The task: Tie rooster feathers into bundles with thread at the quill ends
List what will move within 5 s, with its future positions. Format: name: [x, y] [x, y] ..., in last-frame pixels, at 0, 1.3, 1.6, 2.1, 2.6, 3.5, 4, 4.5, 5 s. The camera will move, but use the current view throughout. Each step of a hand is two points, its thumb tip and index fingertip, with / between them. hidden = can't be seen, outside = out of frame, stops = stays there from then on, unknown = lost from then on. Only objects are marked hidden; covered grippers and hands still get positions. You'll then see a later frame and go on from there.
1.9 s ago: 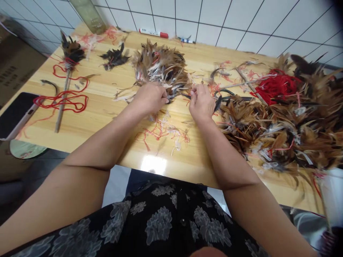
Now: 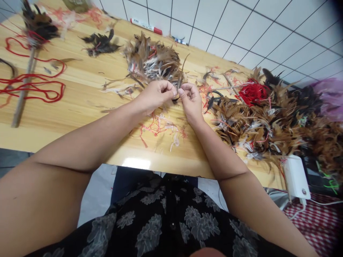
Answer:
bunch of dark green and brown feathers: [180, 81] [174, 74] [169, 71] [173, 84] [184, 81] [175, 81] [177, 82] [192, 81] [187, 81]
left hand: [179, 95]/[173, 96] [178, 83]/[170, 85] [168, 79]/[162, 79] [171, 88]/[168, 86] [177, 95]/[173, 95] [179, 97]/[171, 91] [175, 95]/[170, 93] [170, 101]/[173, 100] [170, 91]/[167, 88]
right hand: [176, 86]/[176, 88] [167, 100]/[166, 95] [174, 87]/[174, 92] [167, 91]/[173, 97] [173, 88]/[177, 93] [169, 92]/[175, 98] [164, 94]/[173, 101] [183, 85]/[179, 94] [176, 86]/[177, 95]

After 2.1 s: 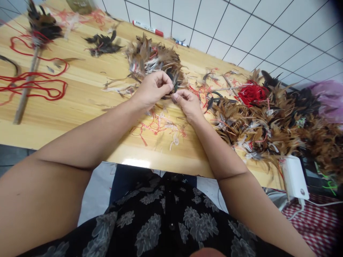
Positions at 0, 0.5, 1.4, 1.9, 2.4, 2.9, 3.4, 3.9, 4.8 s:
bunch of dark green and brown feathers: [174, 84] [184, 81] [175, 81] [177, 82] [192, 81] [188, 81] stops
left hand: [172, 88]/[169, 86] [177, 95]/[173, 94] [179, 96]/[172, 91] [175, 95]/[171, 93] [170, 101]/[173, 100] [170, 91]/[168, 87] [174, 92]/[171, 88] [171, 89]/[168, 84] [164, 86]/[163, 83]
right hand: [167, 91]/[173, 97] [173, 88]/[177, 93] [170, 92]/[175, 98] [164, 93]/[173, 101] [183, 85]/[179, 94] [177, 86]/[177, 95] [172, 89]/[174, 97] [173, 88]/[176, 97] [175, 87]/[175, 95]

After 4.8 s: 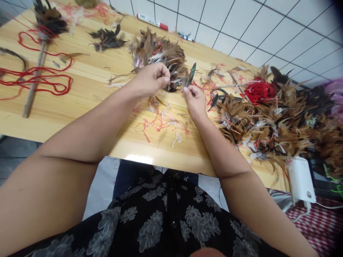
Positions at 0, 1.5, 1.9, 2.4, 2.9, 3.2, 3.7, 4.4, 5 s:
left hand: [168, 83]/[167, 79] [162, 87]/[164, 88] [176, 91]/[171, 85] [177, 90]/[172, 86] [179, 90]/[172, 87] [178, 90]/[174, 86] [178, 94]/[175, 91] [175, 87]/[173, 89] [178, 83]/[172, 84]
right hand: [179, 83]/[179, 92] [180, 82]/[180, 93] [175, 82]/[181, 96] [173, 84]/[181, 97] [170, 85]/[179, 97] [175, 83]/[182, 96] [175, 82]/[183, 96] [171, 85]/[181, 97] [178, 80]/[187, 95]

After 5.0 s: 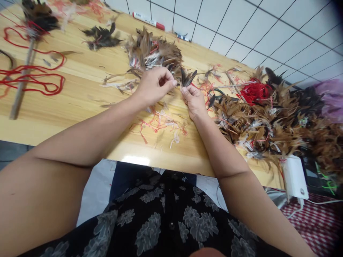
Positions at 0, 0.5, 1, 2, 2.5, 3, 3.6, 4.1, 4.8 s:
bunch of dark green and brown feathers: [188, 79] [184, 81] [183, 81] [178, 80] [192, 79] [189, 80] [180, 81] [188, 80] [192, 78]
left hand: [175, 83]/[169, 84] [177, 90]/[172, 87] [178, 94]/[171, 89] [180, 93]/[168, 89] [160, 86]/[159, 83] [165, 90]/[167, 91] [164, 86]/[164, 90] [159, 73]/[166, 69] [152, 85]/[152, 84]
right hand: [176, 80]/[184, 95] [170, 82]/[182, 97] [168, 84]/[181, 97] [162, 90]/[174, 100] [172, 78]/[181, 91] [176, 83]/[177, 93] [169, 89]/[177, 99] [175, 84]/[180, 95] [180, 77]/[182, 90]

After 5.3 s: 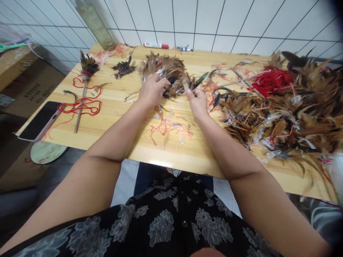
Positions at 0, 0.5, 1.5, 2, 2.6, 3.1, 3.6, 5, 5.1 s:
bunch of dark green and brown feathers: [193, 84] [191, 83] [189, 87] [194, 83] [192, 85] [186, 87] stops
left hand: [166, 91]/[168, 87] [178, 83]/[167, 84] [181, 89]/[171, 90] [167, 97]/[169, 95] [170, 87]/[163, 88] [179, 91]/[170, 92] [177, 89]/[174, 89] [180, 98]/[179, 95] [180, 99]/[180, 96]
right hand: [182, 86]/[185, 95] [179, 90]/[181, 96] [175, 94]/[185, 100] [182, 87]/[187, 97] [180, 89]/[187, 99] [174, 92]/[184, 101] [176, 92]/[184, 99] [176, 94]/[187, 102] [177, 97]/[185, 103]

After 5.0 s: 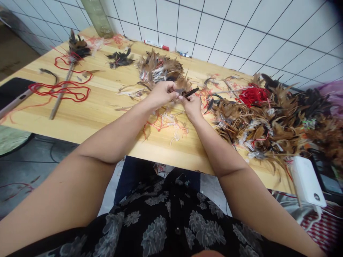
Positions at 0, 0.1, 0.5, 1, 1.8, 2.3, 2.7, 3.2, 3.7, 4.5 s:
bunch of dark green and brown feathers: [185, 89] [185, 89] [186, 90] [175, 80] [177, 82] [177, 82] [174, 79] [177, 81] [180, 84] [184, 88]
left hand: [177, 98]/[176, 94] [176, 99]/[177, 96] [179, 101]/[176, 101] [177, 84]/[170, 88] [181, 86]/[174, 88] [179, 87]/[174, 90] [179, 82]/[170, 85] [184, 87]/[175, 88] [179, 93]/[174, 92] [182, 96]/[178, 96]
right hand: [174, 94]/[183, 102] [173, 96]/[181, 103] [180, 99]/[181, 104] [174, 91]/[176, 96] [174, 89]/[177, 96] [172, 90]/[179, 99] [171, 89]/[178, 98] [172, 88]/[178, 98] [170, 92]/[179, 100] [173, 94]/[179, 102]

